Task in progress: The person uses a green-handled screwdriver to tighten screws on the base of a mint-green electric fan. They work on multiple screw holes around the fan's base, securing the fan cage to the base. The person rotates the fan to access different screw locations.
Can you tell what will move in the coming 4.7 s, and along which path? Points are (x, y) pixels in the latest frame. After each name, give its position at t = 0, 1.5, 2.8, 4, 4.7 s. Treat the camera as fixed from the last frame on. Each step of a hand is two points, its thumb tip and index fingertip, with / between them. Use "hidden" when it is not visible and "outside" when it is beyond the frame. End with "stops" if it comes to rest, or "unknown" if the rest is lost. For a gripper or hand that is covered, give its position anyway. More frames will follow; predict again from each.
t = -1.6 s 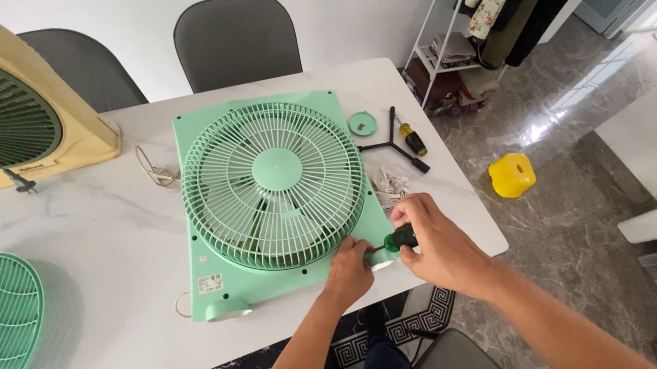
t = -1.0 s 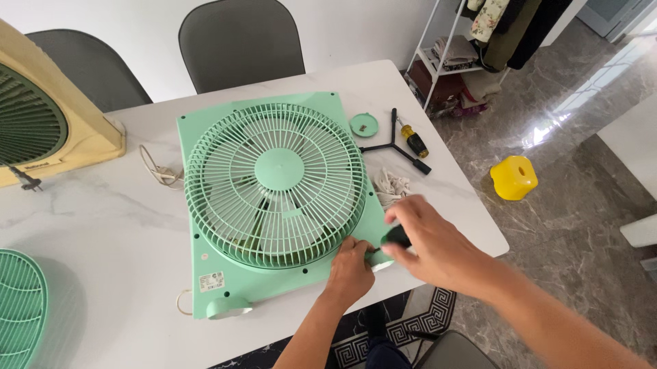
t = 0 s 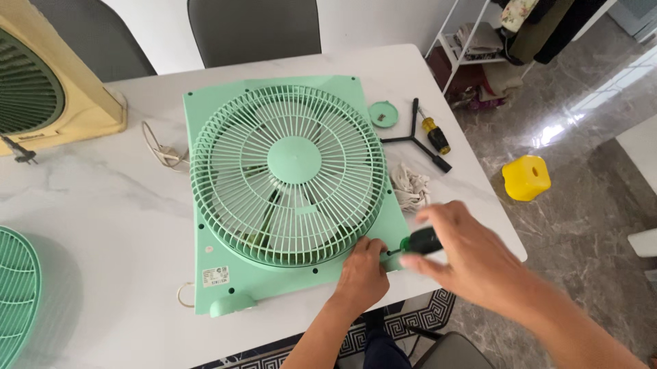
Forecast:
green-handled screwdriver: (416, 244) (425, 241) (429, 237) (416, 236) (416, 242)
left hand: (375, 268)/(383, 251) (374, 268)/(385, 255) (378, 264)/(381, 249) (381, 262)/(382, 246) (381, 261)/(395, 242)
right hand: (407, 257)/(420, 220) (420, 243)/(434, 221) (421, 237)/(441, 216) (408, 241)/(424, 220) (416, 236)/(438, 235)

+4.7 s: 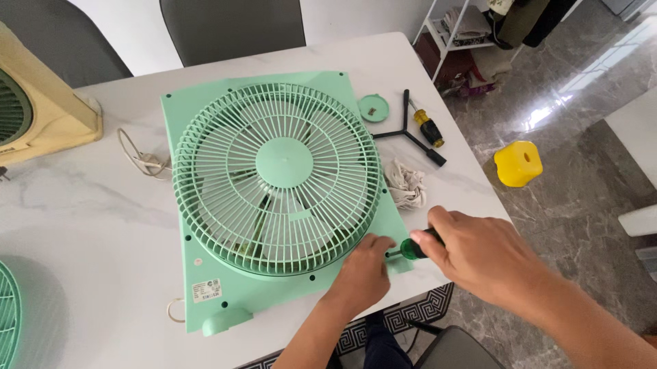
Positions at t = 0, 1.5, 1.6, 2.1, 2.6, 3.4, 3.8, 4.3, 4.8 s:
green-handled screwdriver: (417, 246) (413, 240) (415, 243) (422, 251) (443, 241) (351, 267) (329, 267) (314, 276) (308, 281)
left hand: (380, 264)/(394, 244) (362, 225)/(371, 211) (345, 226)/(353, 212) (329, 239)/(334, 221) (331, 240)/(335, 220) (323, 247)/(302, 216) (322, 247)/(299, 219) (320, 245)/(296, 218) (317, 245)/(295, 219)
right hand: (416, 240)/(440, 237) (418, 241)/(433, 221) (414, 252)/(419, 223) (420, 257)/(425, 239) (448, 238)/(454, 227) (360, 275)/(363, 261) (335, 275)/(336, 262) (325, 287)/(320, 275) (317, 286)/(320, 281)

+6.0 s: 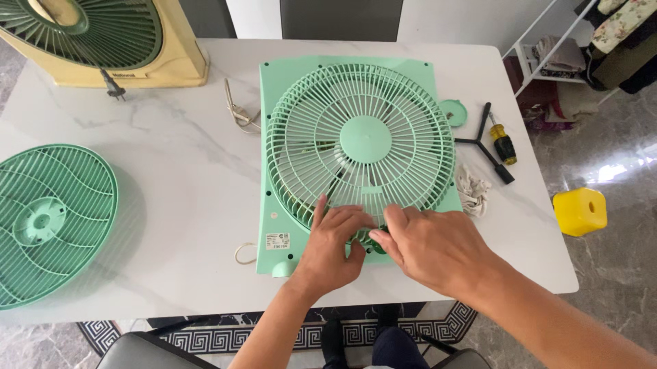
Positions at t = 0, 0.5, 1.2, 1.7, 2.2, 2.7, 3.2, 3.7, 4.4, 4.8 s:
green-handled screwdriver: (378, 242) (381, 245) (387, 244) (384, 254) (389, 255) (395, 255) (391, 247) (387, 246) (399, 252) (396, 251)
left hand: (352, 246)/(371, 225) (384, 260)/(381, 237) (391, 261)/(384, 235) (387, 264)/(387, 234) (385, 265)/(385, 239) (387, 262)/(382, 238) (387, 263)/(386, 236) (384, 265)/(386, 238) (353, 243)/(373, 220) (353, 244)/(373, 221)
right hand: (378, 239)/(402, 227) (394, 262)/(384, 239) (377, 260)/(389, 214) (370, 279)/(366, 233) (377, 281)/(357, 230) (378, 278)/(365, 237) (381, 253)/(385, 215) (395, 247)/(408, 212) (410, 256)/(394, 237) (394, 256)/(395, 235)

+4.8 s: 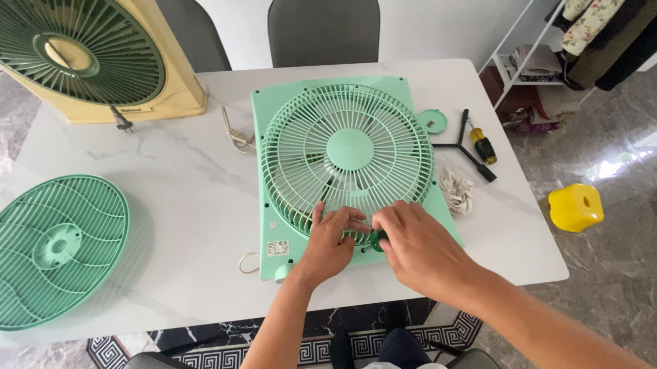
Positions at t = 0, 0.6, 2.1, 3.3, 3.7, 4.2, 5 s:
green-handled screwdriver: (379, 240) (392, 234) (390, 236) (390, 237) (394, 235) (385, 236) (374, 239)
left hand: (344, 241)/(360, 218) (343, 240)/(360, 217) (341, 238)/(359, 218) (341, 238)/(360, 217) (341, 239)/(361, 218) (342, 239)/(361, 218) (372, 254)/(374, 232)
right hand: (378, 244)/(377, 225) (378, 236)/(389, 225) (379, 239)/(389, 225) (382, 240)/(390, 227) (384, 237)/(393, 226) (372, 244)/(383, 229) (378, 234)/(404, 229)

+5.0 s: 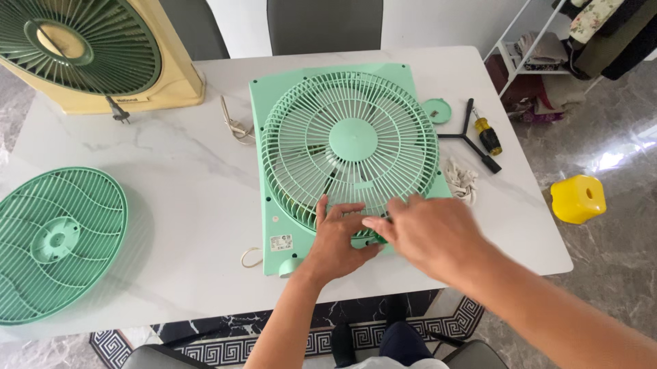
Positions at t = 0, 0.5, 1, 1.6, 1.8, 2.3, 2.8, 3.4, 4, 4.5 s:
green-handled screwdriver: (380, 236) (376, 238) (381, 237) (383, 231) (382, 234) (394, 224) (397, 225) (398, 228) (421, 223) (402, 232)
left hand: (377, 250)/(379, 228) (366, 248)/(373, 227) (346, 243)/(370, 220) (348, 240)/(371, 225) (347, 242)/(373, 220) (347, 239)/(374, 216) (348, 238)/(373, 217) stops
right hand: (384, 230)/(410, 225) (380, 231)/(394, 213) (393, 230)/(391, 210) (396, 236)/(373, 221) (387, 224)/(393, 205) (383, 229)/(400, 211) (392, 224)/(406, 215) (394, 226)/(407, 217) (424, 216)/(434, 208) (397, 233)/(412, 221)

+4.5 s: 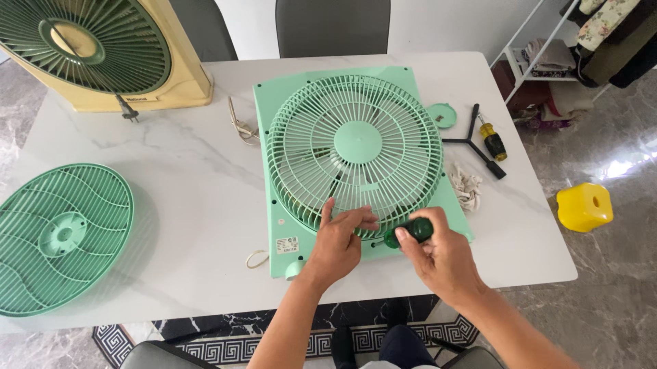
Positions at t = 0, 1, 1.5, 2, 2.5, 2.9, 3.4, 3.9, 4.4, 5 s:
green-handled screwdriver: (404, 234) (384, 222) (318, 213) (308, 212) (290, 215) (277, 224) (261, 227) (256, 231) (257, 241) (256, 237)
mint-green box fan: (357, 168) (350, 166) (332, 149) (338, 152) (335, 149) (335, 152) (340, 157) (348, 165) stops
left hand: (348, 237)/(371, 221) (313, 257)/(282, 229) (322, 271)/(272, 222) (294, 230)/(275, 225) (284, 217)/(265, 210) (282, 218)/(266, 209) (279, 230)/(266, 206) (263, 273)/(265, 252) (292, 270)/(276, 264) (288, 271)/(276, 256)
right hand: (399, 234)/(415, 222) (385, 223)/(397, 204) (318, 207)/(328, 196) (306, 207)/(313, 197) (288, 224)/(291, 203) (276, 239)/(273, 220) (260, 246)/(260, 223) (256, 250)/(256, 228) (248, 253)/(265, 227) (258, 251)/(254, 226)

